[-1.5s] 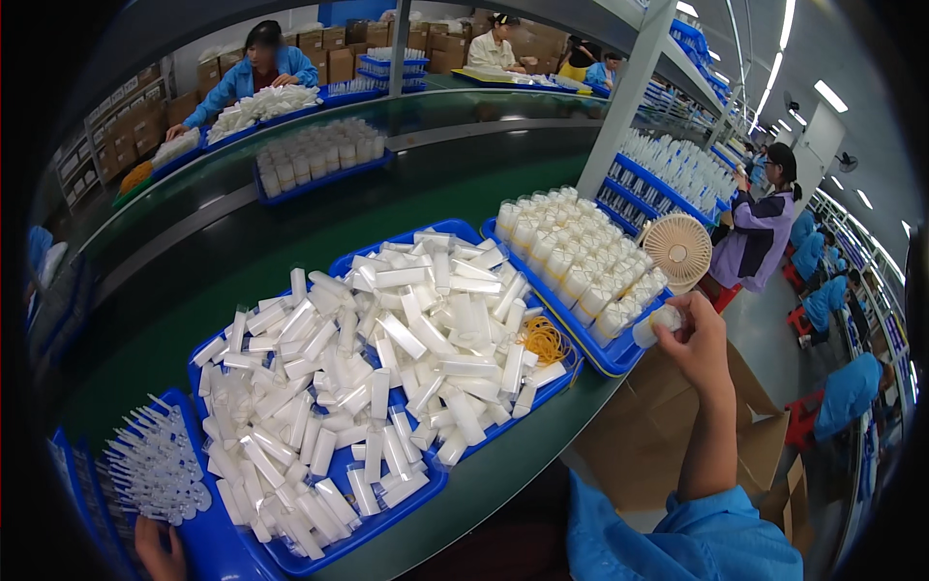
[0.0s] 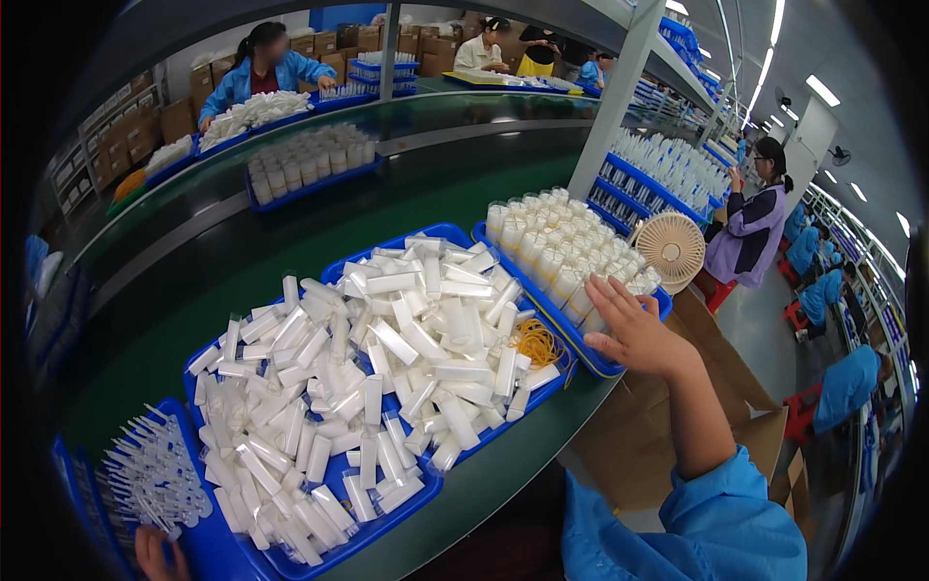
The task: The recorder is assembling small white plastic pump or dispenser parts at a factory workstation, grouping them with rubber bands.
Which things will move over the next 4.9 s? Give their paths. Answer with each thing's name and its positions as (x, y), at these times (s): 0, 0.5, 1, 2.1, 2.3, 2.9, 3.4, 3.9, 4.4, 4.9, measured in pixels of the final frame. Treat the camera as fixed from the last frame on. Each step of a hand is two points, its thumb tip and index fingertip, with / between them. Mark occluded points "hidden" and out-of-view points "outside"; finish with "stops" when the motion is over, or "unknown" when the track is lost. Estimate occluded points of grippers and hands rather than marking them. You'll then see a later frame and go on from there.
rubber-banded white tube bundle: (601, 321) (618, 338) stops
white pronged dispenser assembly: hidden hidden hidden (416, 562) (419, 560) (406, 563) (419, 564) (436, 572) outside (430, 578)
white plastic tube: hidden hidden hidden (415, 470) (416, 473) (436, 457) (443, 490) (445, 518) (464, 560) (443, 557)
white plastic tube: hidden hidden hidden hidden hidden hidden hidden hidden (464, 506) (495, 474)
right hand: (590, 340)/(592, 286) (659, 290)/(672, 238) (612, 376)/(600, 368) (406, 445)/(386, 424) (409, 445)/(387, 442) (442, 439)/(394, 400) (433, 507)/(411, 483) (443, 544)/(436, 536) (457, 554)/(442, 501) (491, 486)/(475, 448)

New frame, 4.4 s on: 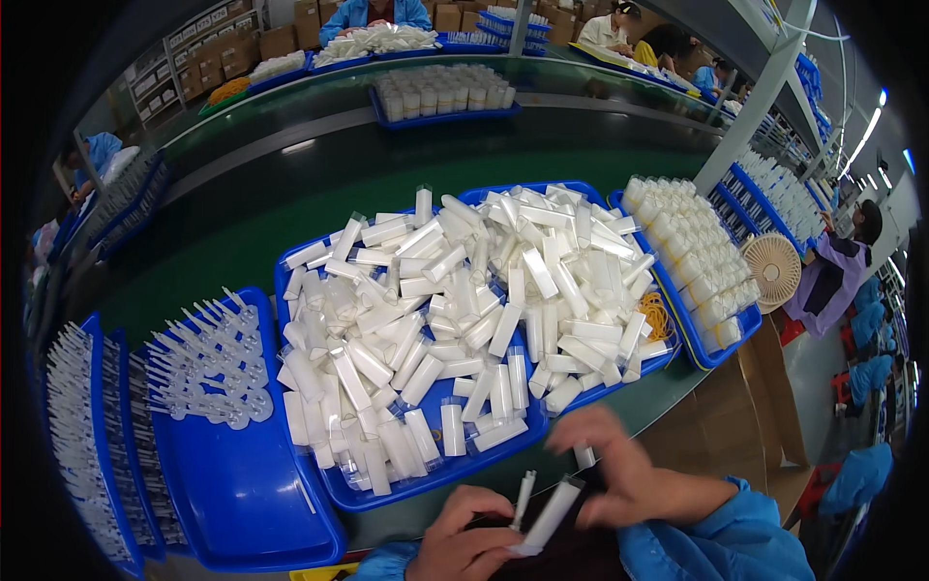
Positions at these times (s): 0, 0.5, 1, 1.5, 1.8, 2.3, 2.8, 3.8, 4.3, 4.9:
white pronged dispenser assembly: (523, 535) (514, 529) (524, 526) (520, 521) (523, 541) (442, 509) (447, 498) (501, 548) (488, 562) (437, 484)
white plastic tube: (552, 514) (536, 507) (548, 514) (540, 505) (548, 527) (449, 490) (456, 480) (528, 541) hidden hidden
white plastic tube: (584, 455) (596, 432) (564, 445) (554, 455) (559, 501) hidden hidden hidden hidden hidden
white plastic tube: hidden hidden hidden hidden hidden (419, 385) (421, 385) (508, 488) (503, 534) hidden
left hand: (524, 553)/(513, 537) (515, 552)/(513, 540) (521, 544)/(523, 541) (513, 540)/(519, 538) (513, 557)/(514, 552) (460, 535)/(444, 526) (447, 526)/(436, 515) (488, 571)/(483, 570) (495, 563)/(471, 544) (449, 520)/(430, 511)
right hand: (557, 505)/(564, 445) (587, 445)/(586, 402) (572, 430)/(544, 403) (557, 458)/(554, 439) (550, 514)/(549, 502) (424, 365)/(401, 337) (438, 381)/(412, 369) (541, 510)/(506, 513) (524, 566)/(490, 564) (454, 269)/(444, 249)

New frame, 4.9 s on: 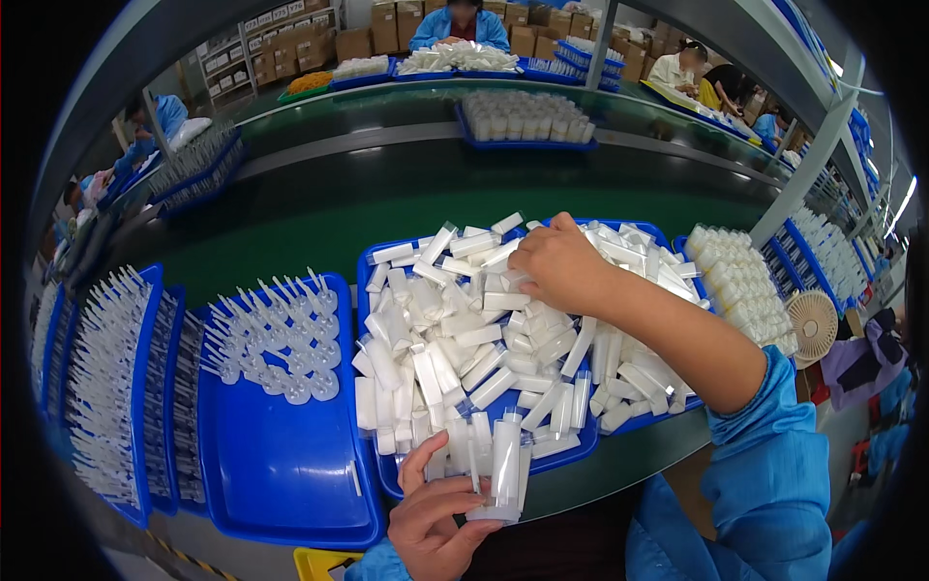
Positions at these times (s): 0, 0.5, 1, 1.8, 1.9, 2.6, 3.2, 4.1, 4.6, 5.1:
white pronged dispenser assembly: (498, 479) (530, 504) (542, 529) (560, 541) (560, 541) (558, 554) (543, 513) hidden hidden (524, 496)
white plastic tube: (520, 276) (524, 429) (555, 443) (581, 508) (578, 509) (577, 540) hidden hidden hidden hidden
white plastic tube: (507, 224) (507, 224) (507, 224) (507, 224) (507, 224) (507, 224) (507, 224) (531, 257) (545, 276) hidden
left hand: (501, 515)/(487, 504) (526, 536)/(512, 527) (528, 559)/(516, 548) outside/(539, 569) outside/(538, 569) (556, 576)/(543, 549) (553, 562)/(572, 476) (569, 545)/(564, 523) (563, 535)/(556, 509) (556, 529)/(548, 500)
right hand: (531, 290)/(523, 270) (536, 425)/(531, 422) (561, 463)/(545, 445) (617, 507)/(597, 514) (615, 507)/(595, 513) (592, 551)/(571, 554) (568, 488)/(528, 457) (594, 228)/(601, 219) (541, 314)/(528, 276) (740, 312)/(748, 289)

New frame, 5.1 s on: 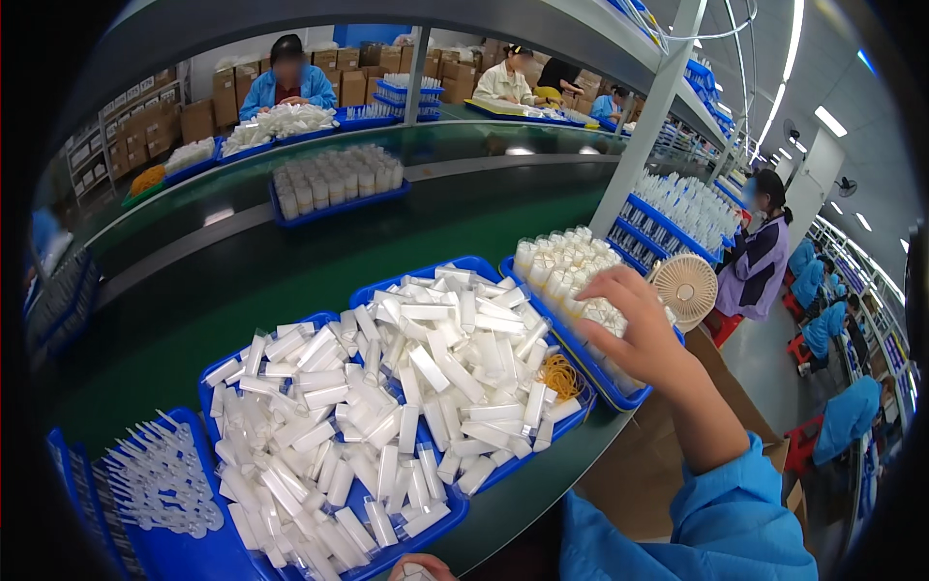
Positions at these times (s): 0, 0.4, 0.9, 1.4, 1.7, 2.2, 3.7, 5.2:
white pronged dispenser assembly: (415, 574) (448, 580) outside outside outside outside (415, 574) (678, 354)
yellow rubber band: hidden hidden hidden hidden (497, 558) outside (469, 550) hidden
left hand: outside/(443, 570) outside outside outside/(480, 576) outside outside/(387, 534) outside/(400, 521) outside
right hand: (585, 328)/(587, 302) (592, 402)/(589, 389) (602, 407)/(597, 402) (596, 451)/(593, 443) (510, 564)/(506, 557) outside (466, 544)/(452, 528) (677, 348)/(685, 333)

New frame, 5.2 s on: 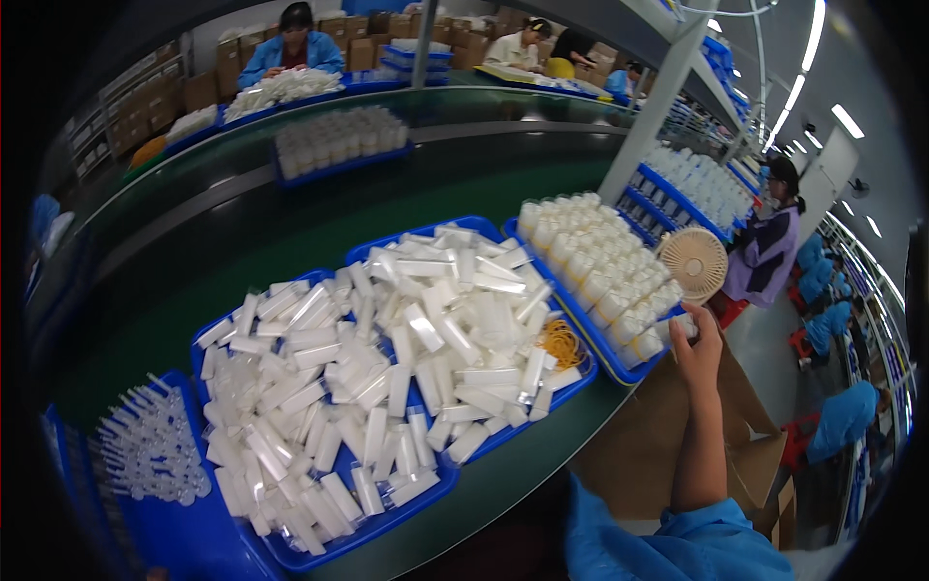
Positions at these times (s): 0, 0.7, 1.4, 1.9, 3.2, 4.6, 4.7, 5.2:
white pronged dispenser assembly: (678, 328) (662, 343) (623, 376) stops
white pronged dispenser assembly: hidden (186, 495) (156, 535) (418, 574) (389, 571) (377, 558) (383, 560) (400, 571)
white plastic tube: hidden hidden (437, 422) (423, 480) (454, 525) (378, 540) (387, 542) (410, 554)
white plastic tube: hidden hidden hidden hidden hidden (357, 476) (365, 492) (386, 498)
left hand: outside/(165, 568) (184, 558)/(171, 545) (158, 545)/(152, 538) outside outside/(373, 564) (379, 577)/(373, 570) outside/(379, 573) outside
right hand: (677, 322)/(685, 307) (581, 368)/(590, 343) (421, 441)/(408, 392) (421, 483)/(403, 418) (451, 516)/(441, 504) (369, 468)/(347, 468) (381, 485)/(354, 488) (405, 525)/(369, 519)

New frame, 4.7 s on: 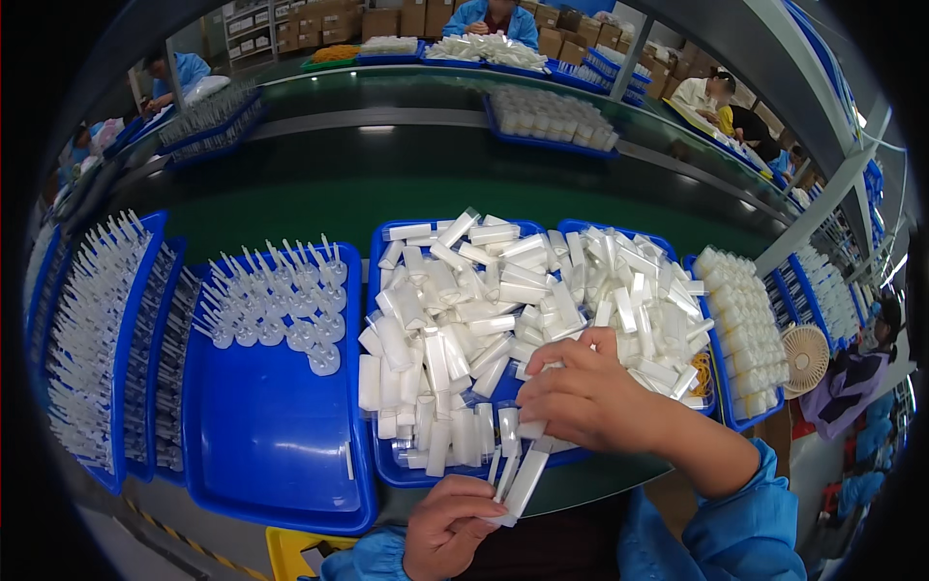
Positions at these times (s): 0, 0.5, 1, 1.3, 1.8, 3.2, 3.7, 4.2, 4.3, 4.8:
white pronged dispenser assembly: (508, 497) (524, 511) (537, 516) (537, 519) (523, 543) (523, 517) (543, 546) (534, 538) (536, 541) (519, 525)
white plastic tube: (525, 479) (546, 497) (560, 501) (558, 507) hidden (553, 500) (570, 542) (552, 544) (551, 556) hidden
white plastic tube: (533, 426) (565, 434) (582, 440) (585, 457) (543, 519) hidden hidden hidden hidden hidden
white plastic tube: hidden hidden hidden hidden hidden (565, 444) (580, 508) (581, 495) (565, 531) (531, 506)
left hand: (501, 519)/(497, 508) (516, 533)/(513, 522) (528, 536)/(530, 534) (529, 537)/(534, 535) (523, 553)/(508, 532) (506, 529)/(510, 514) (521, 565)/(523, 571) (525, 574)/(534, 563) (525, 578)/(534, 568) (513, 538)/(497, 519)
right hand: (547, 424)/(531, 417) (566, 464)/(541, 449) (577, 450)/(568, 443) (578, 469)/(569, 461) (536, 538)/(517, 529) (567, 459)/(547, 443) (596, 517)/(569, 508) (576, 531)/(555, 525) (571, 537)/(553, 533) (532, 520)/(505, 489)

